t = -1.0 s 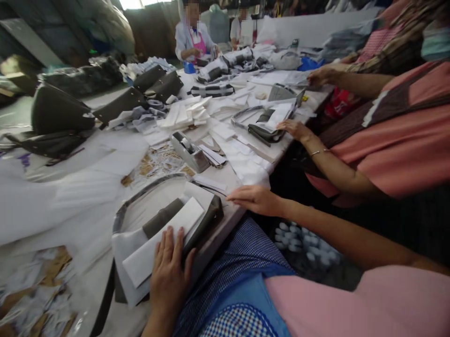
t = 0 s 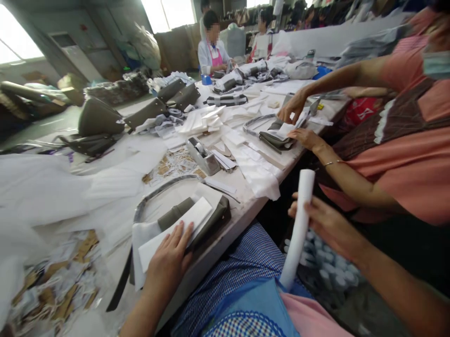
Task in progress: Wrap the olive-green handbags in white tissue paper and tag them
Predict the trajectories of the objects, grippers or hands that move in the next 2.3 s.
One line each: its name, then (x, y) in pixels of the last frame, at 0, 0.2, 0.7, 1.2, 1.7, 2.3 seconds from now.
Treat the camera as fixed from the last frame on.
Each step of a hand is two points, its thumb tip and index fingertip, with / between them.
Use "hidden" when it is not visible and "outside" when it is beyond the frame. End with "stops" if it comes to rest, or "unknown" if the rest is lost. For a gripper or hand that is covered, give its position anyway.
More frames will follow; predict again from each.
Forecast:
long white foam strip: (299, 229) (232, 247) (207, 238) (204, 241) (202, 245) (165, 280)
left hand: (186, 248)/(192, 225) (182, 250)/(191, 224) (191, 249)/(191, 221) (194, 252)/(191, 223) (193, 246)/(193, 223) (203, 236)/(201, 218)
right hand: (304, 207)/(294, 203) (261, 269)/(250, 258) (213, 235)/(205, 233) (213, 233)/(207, 232) (219, 232)/(206, 234) (216, 220)/(201, 220)

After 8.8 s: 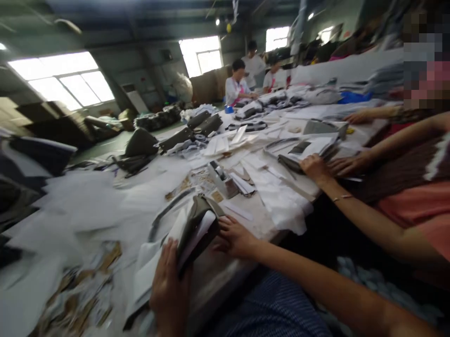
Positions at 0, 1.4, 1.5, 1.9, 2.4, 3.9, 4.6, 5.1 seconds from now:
olive-green handbag: (186, 234) (186, 247) (186, 248) (188, 250) (186, 248) stops
long white foam strip: (198, 236) hidden hidden (171, 301) stops
white tissue strip: hidden (209, 220) (215, 217) (207, 209) (208, 226) (232, 265) (234, 265) (221, 242)
right hand: (212, 251)/(207, 231) (197, 211)/(203, 207) (196, 210)/(200, 208) (193, 202)/(196, 188) (205, 222)/(204, 220) (238, 248)/(217, 244) (230, 246)/(217, 243) (200, 228)/(197, 221)

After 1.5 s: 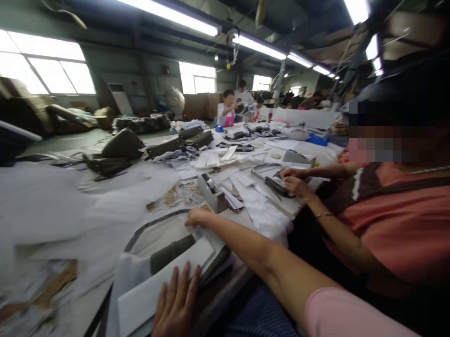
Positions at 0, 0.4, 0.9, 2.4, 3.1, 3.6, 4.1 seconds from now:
white tissue strip: (200, 232) (194, 223) (200, 240) (223, 285) (223, 286) (206, 260) (210, 256)
left hand: (181, 301)/(197, 273) (184, 297)/(196, 269) (183, 292)/(195, 265) (202, 273)/(201, 252) (204, 273)/(209, 252) (209, 272)/(208, 254) (209, 273)/(208, 253)
right hand: (181, 224)/(186, 222) (181, 214)/(184, 200) (197, 236)/(196, 234) (228, 266)/(209, 261) (219, 263)/(207, 261) (185, 244)/(181, 237) (197, 243)/(193, 243)

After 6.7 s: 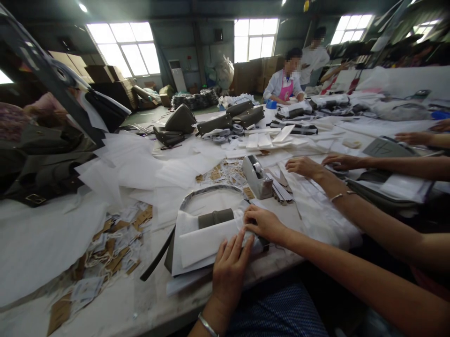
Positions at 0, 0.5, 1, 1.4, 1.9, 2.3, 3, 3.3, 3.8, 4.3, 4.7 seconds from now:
piece of clear tape: hidden hidden hidden (266, 176) (277, 194) (291, 197) (254, 242) (248, 236) (246, 233) stops
left hand: (242, 252)/(252, 237) (237, 247)/(248, 232) (238, 248)/(247, 233) (237, 247)/(247, 233) (237, 250)/(247, 233) (237, 248)/(247, 233) (243, 249)/(245, 229) (241, 248)/(243, 228) (243, 250)/(249, 238) stops
right hand: (243, 226)/(246, 225) (263, 171)/(262, 173) unknown

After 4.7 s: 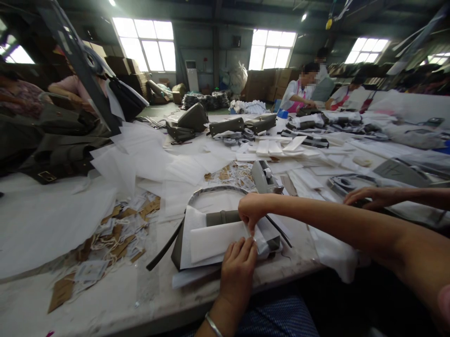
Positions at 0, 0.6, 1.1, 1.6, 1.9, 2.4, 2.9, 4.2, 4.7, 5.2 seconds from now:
olive-green handbag: (224, 233) (224, 231) (224, 231) (223, 232) (223, 232) (224, 232) (224, 234) (228, 224) (223, 220) (224, 221)
long white foam strip: (202, 273) (202, 273) (202, 273) (202, 273) (202, 273) (202, 273) (202, 273) (237, 236) (231, 231) (234, 233)
white tissue strip: (259, 241) (259, 239) (259, 239) (256, 237) (256, 237) (259, 239) (257, 238) (253, 216) (242, 209) (244, 212)
left hand: (253, 253)/(258, 244) (251, 253)/(258, 243) (251, 254)/(258, 244) (252, 253)/(258, 243) (251, 254)/(258, 243) (249, 256)/(257, 243) (249, 255)/(257, 243) (208, 262)/(217, 246) (209, 258)/(208, 241) (209, 257)/(212, 242)
right hand: (253, 234)/(249, 226) (250, 231)/(246, 225) (249, 228)/(247, 221) (243, 216)/(242, 211) (242, 203)/(240, 204) (249, 234)/(241, 216) (245, 209)/(240, 208) (235, 270)/(231, 246) (259, 258)/(250, 247) (338, 208)/(334, 215)

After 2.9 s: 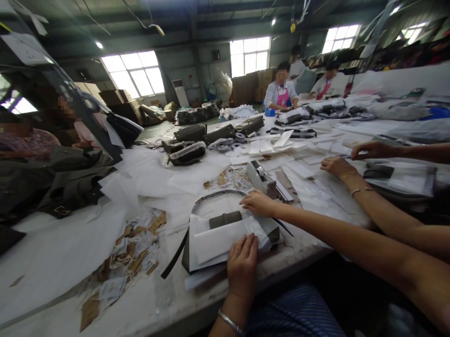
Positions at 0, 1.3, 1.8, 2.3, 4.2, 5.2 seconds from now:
olive-green handbag: (227, 234) (228, 223) (223, 221) (225, 222) (215, 214) (253, 243)
long white foam strip: (210, 273) (239, 234) (234, 230) (236, 231) (226, 224) hidden
white tissue strip: (257, 232) (249, 213) (239, 208) (242, 210) (231, 198) hidden
white tissue strip: hidden hidden (334, 212) (332, 215) hidden (228, 222)
left hand: (252, 249)/(257, 237) (215, 261)/(220, 244) (215, 257)/(211, 242) (215, 257)/(215, 242) (209, 251)/(202, 236) (250, 281)/(262, 268)
right hand: (243, 208)/(239, 208) (238, 263)/(232, 243) (259, 249)/(251, 241) (327, 191)/(326, 198) (231, 214)/(227, 211) (235, 214)/(234, 211)

